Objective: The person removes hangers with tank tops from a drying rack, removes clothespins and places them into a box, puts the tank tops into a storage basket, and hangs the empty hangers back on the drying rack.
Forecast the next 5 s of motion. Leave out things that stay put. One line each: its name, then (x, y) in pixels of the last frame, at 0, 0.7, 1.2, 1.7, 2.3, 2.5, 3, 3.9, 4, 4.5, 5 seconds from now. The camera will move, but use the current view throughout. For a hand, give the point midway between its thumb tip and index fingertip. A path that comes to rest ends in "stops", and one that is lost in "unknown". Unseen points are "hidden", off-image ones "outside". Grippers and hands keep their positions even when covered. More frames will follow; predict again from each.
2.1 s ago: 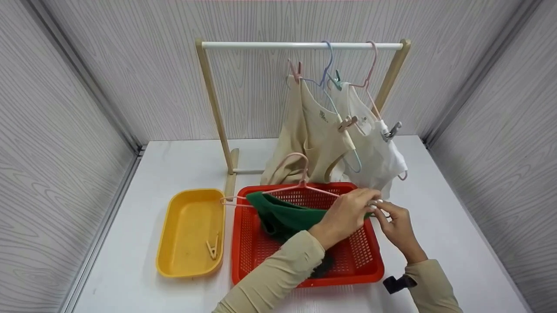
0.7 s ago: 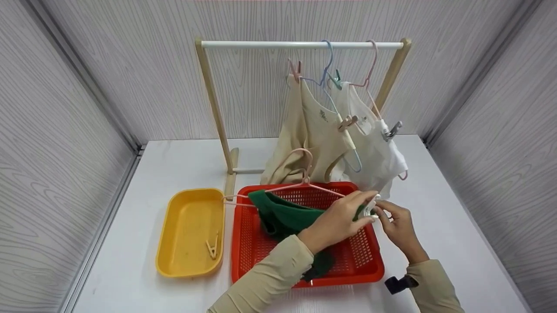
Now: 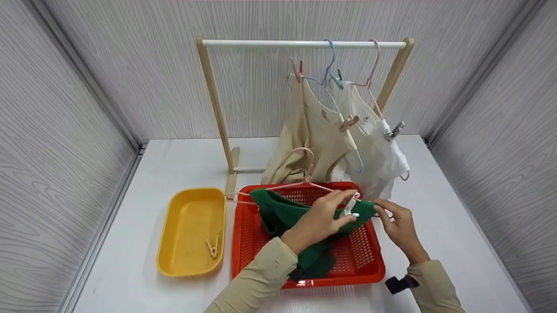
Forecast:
white clothespin: (351, 206) (322, 208) (304, 214) (285, 218) (269, 219) (263, 219) (251, 218) (223, 215) (220, 215) (207, 223) (198, 234)
green tank top: (292, 217) (313, 236) (310, 233) stops
left hand: (353, 201) (323, 203) (303, 208) (286, 211) (269, 214) (263, 213) (252, 213) (223, 208) (220, 209) (207, 218) (199, 229)

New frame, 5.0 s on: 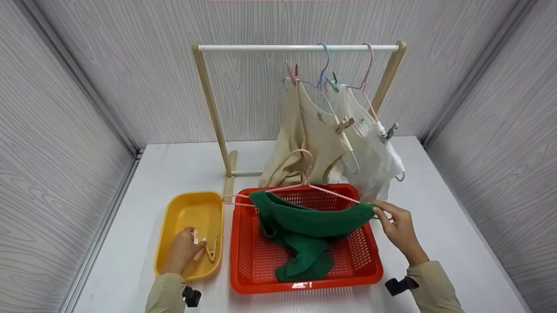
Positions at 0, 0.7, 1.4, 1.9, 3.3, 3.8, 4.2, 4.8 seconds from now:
white clothespin: (196, 238) (196, 255) stops
light pink hanger: (306, 184) (306, 185) (305, 185) (304, 185) (301, 188) (298, 189) (293, 192) (293, 192)
left hand: (197, 233) (194, 244) (199, 219) (207, 205) (251, 197) (257, 195) (266, 195) (265, 195)

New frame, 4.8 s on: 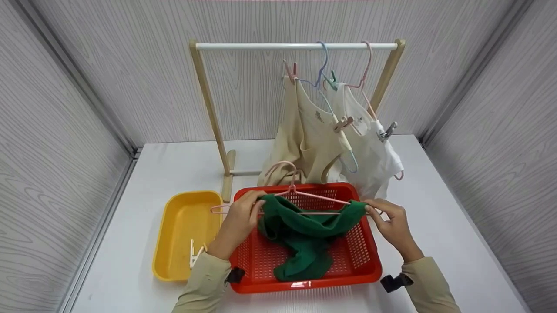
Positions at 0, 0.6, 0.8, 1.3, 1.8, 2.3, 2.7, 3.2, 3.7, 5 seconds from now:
light pink hanger: (292, 191) (285, 189) (285, 189) (282, 185) (282, 184) (290, 187) (292, 192) (293, 192) (294, 193) (297, 196)
right hand: (360, 202) (372, 200) (375, 201) (376, 203) (369, 209) (352, 220) (347, 227) (354, 218) (361, 207) (353, 210)

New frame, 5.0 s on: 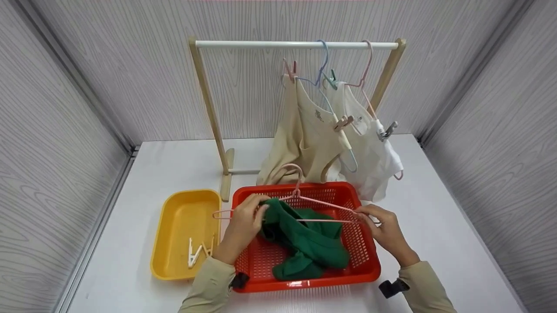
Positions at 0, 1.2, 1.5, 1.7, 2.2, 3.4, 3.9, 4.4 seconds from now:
light pink hanger: (297, 196) (320, 193) (326, 192) (331, 193) (342, 189) (331, 173) (319, 166) (310, 149)
left hand: (267, 198) (259, 196) (254, 195) (251, 197) (244, 201) (260, 230) (259, 227) (259, 224)
right hand: (352, 209) (378, 210) (385, 211) (390, 212) (401, 212) (385, 204) (374, 199) (364, 189)

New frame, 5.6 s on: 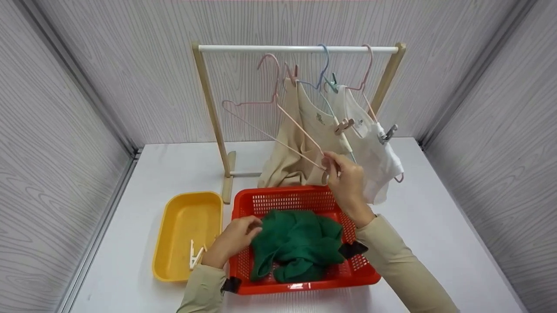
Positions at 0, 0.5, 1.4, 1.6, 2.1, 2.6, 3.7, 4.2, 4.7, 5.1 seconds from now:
light pink hanger: (275, 103) (260, 86) (238, 91) (239, 91) (239, 88) stops
right hand: (323, 152) (305, 137) (280, 138) (278, 139) (273, 148) (280, 154) (322, 146) (341, 139) stops

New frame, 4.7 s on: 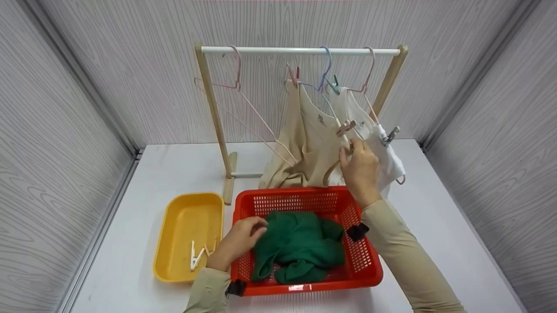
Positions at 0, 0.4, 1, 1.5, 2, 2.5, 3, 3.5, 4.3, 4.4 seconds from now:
blue hanger: (322, 90) (322, 89) (322, 90) (327, 87) (330, 84) (330, 86) (330, 87) (330, 91) (329, 98) (330, 99)
tan clothespin: (346, 128) (346, 128) (349, 127) (354, 126) (359, 127) (360, 131) (361, 133) (360, 139) (361, 147) (362, 148)
left hand: (264, 223) (264, 224) (262, 224) (264, 224) (270, 221) (284, 218) (294, 208) (306, 192) (304, 183) (303, 181)
right hand: (341, 141) (344, 142) (345, 141) (350, 140) (354, 142) (355, 146) (355, 149) (354, 156) (351, 164) (353, 164)

